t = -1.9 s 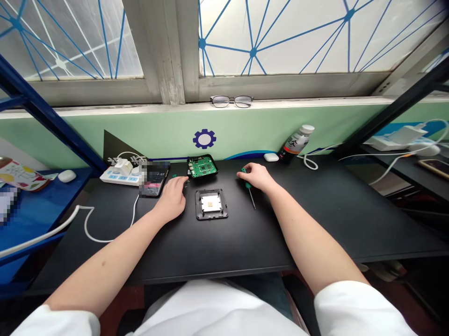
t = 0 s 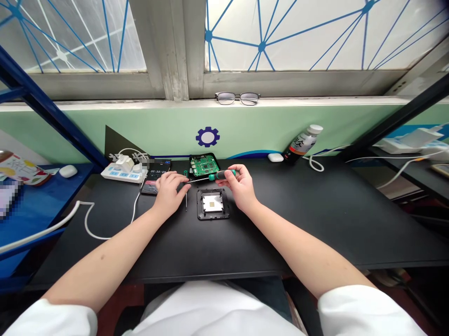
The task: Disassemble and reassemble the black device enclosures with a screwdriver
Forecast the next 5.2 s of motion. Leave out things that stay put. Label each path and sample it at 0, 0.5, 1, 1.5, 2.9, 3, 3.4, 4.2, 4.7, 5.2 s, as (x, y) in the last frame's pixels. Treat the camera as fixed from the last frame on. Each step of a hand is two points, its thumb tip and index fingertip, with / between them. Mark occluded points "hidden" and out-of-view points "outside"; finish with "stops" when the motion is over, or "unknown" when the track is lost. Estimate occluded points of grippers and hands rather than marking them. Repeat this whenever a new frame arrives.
left hand: (187, 184)/(188, 183) (189, 192)/(192, 189) (182, 188)/(185, 184) (181, 187)/(182, 180) (191, 188)/(192, 189) (190, 188)/(192, 189) (190, 189)/(192, 191) (191, 190)/(193, 192) (194, 193)/(196, 195) (202, 197)/(203, 199)
right hand: (227, 170)/(230, 170) (232, 166)/(237, 167) (228, 169)/(232, 168) (230, 167)/(234, 167) (229, 168)/(234, 167) (229, 168)/(233, 167) (230, 167)/(234, 167) (229, 169)/(234, 167) (220, 181)/(227, 168) (211, 186)/(209, 168)

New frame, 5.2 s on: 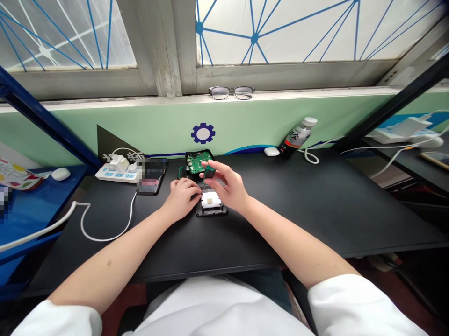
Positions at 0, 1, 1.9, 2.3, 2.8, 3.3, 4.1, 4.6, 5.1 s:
right hand: (207, 183)/(204, 165) (202, 184)/(205, 164) (215, 181)/(211, 168) (217, 178)/(213, 166) (211, 176)/(198, 166) (213, 175)/(206, 165) (207, 180)/(207, 168) (209, 180)/(214, 170) (217, 177)/(208, 167)

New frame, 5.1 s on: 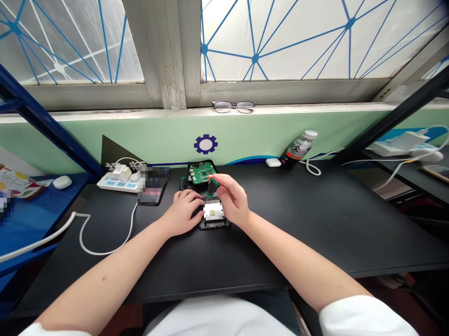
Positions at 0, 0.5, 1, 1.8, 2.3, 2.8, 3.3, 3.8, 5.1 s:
left hand: (201, 211)/(205, 207) (201, 211)/(205, 208) (201, 211)/(204, 207) (202, 211)/(205, 207) (180, 199)/(187, 186) (185, 196)/(189, 188) (199, 210)/(205, 206) (200, 211)/(205, 207) (183, 195)/(187, 192)
right hand: (221, 189)/(212, 179) (220, 189)/(212, 177) (212, 191)/(214, 183) (215, 192)/(207, 181) (216, 193)/(211, 183) (217, 193)/(212, 180) (207, 197)/(208, 186) (209, 197)/(212, 185) (217, 181)/(220, 177)

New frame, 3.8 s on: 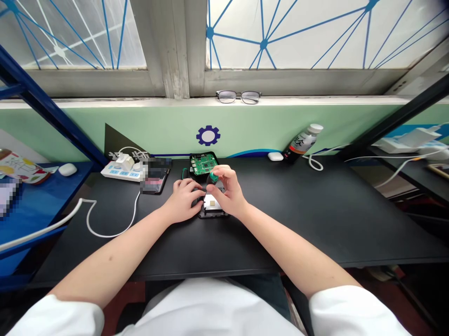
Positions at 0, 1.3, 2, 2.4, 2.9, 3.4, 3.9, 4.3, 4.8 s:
green and black screwdriver: (212, 179) (214, 173) (218, 174) (218, 175) (219, 175) (215, 183) (211, 190) (216, 187) (217, 189)
left hand: (200, 201)/(205, 197) (184, 185)/(188, 182) (190, 188)/(191, 184) (190, 186)/(192, 186) (193, 189)/(194, 190) (205, 204)/(205, 207) (204, 206)/(207, 209) (204, 206)/(206, 209) (202, 205)/(206, 190)
right hand: (209, 187)/(213, 176) (218, 172)/(221, 169) (225, 168)/(227, 167) (225, 168)/(227, 167) (226, 171)/(231, 160) (219, 190)/(218, 168) (209, 197)/(209, 178) (216, 191)/(216, 175) (216, 194)/(215, 181)

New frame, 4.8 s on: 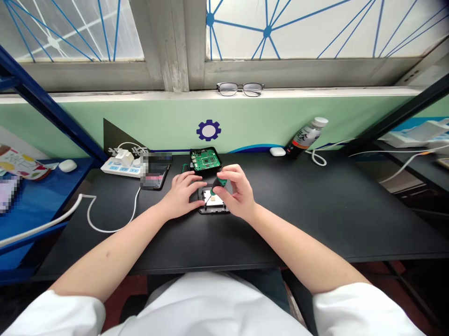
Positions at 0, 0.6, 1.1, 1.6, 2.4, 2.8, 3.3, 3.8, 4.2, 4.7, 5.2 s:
green and black screwdriver: (217, 185) (218, 184) (215, 184) (216, 183) (216, 184) (214, 185) (211, 185) (214, 184) (214, 185) (224, 167) (213, 175)
left hand: (203, 201)/(206, 186) (188, 183)/(187, 171) (190, 184)/(192, 177) (192, 186)/(197, 179) (202, 202)/(207, 191) (202, 202)/(205, 201) (203, 202)/(205, 204) (203, 201)/(205, 204) (202, 201)/(204, 203) (184, 179)/(188, 180) (183, 180)/(187, 178)
right hand: (216, 189)/(216, 176) (217, 189)/(221, 179) (219, 186)/(213, 171) (216, 189)/(222, 180) (215, 188)/(220, 179) (220, 186)/(214, 176) (216, 188)/(211, 176) (222, 186)/(218, 175) (208, 192)/(213, 181) (228, 167)/(234, 157) (212, 181)/(217, 175)

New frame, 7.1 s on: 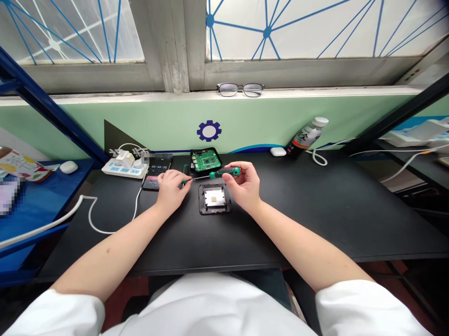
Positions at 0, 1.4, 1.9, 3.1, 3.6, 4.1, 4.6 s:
green and black screwdriver: (218, 174) (237, 170) (232, 173) (235, 175) (229, 178) (228, 178) (234, 177)
left hand: (188, 180)/(190, 182) (207, 207)/(210, 195) (206, 207)/(207, 199) stops
right hand: (224, 175)/(230, 167) (233, 173)/(240, 155) (227, 177)/(232, 160) (227, 179)/(237, 169) (237, 173)/(231, 166) (237, 177)/(229, 169) (230, 177)/(239, 172)

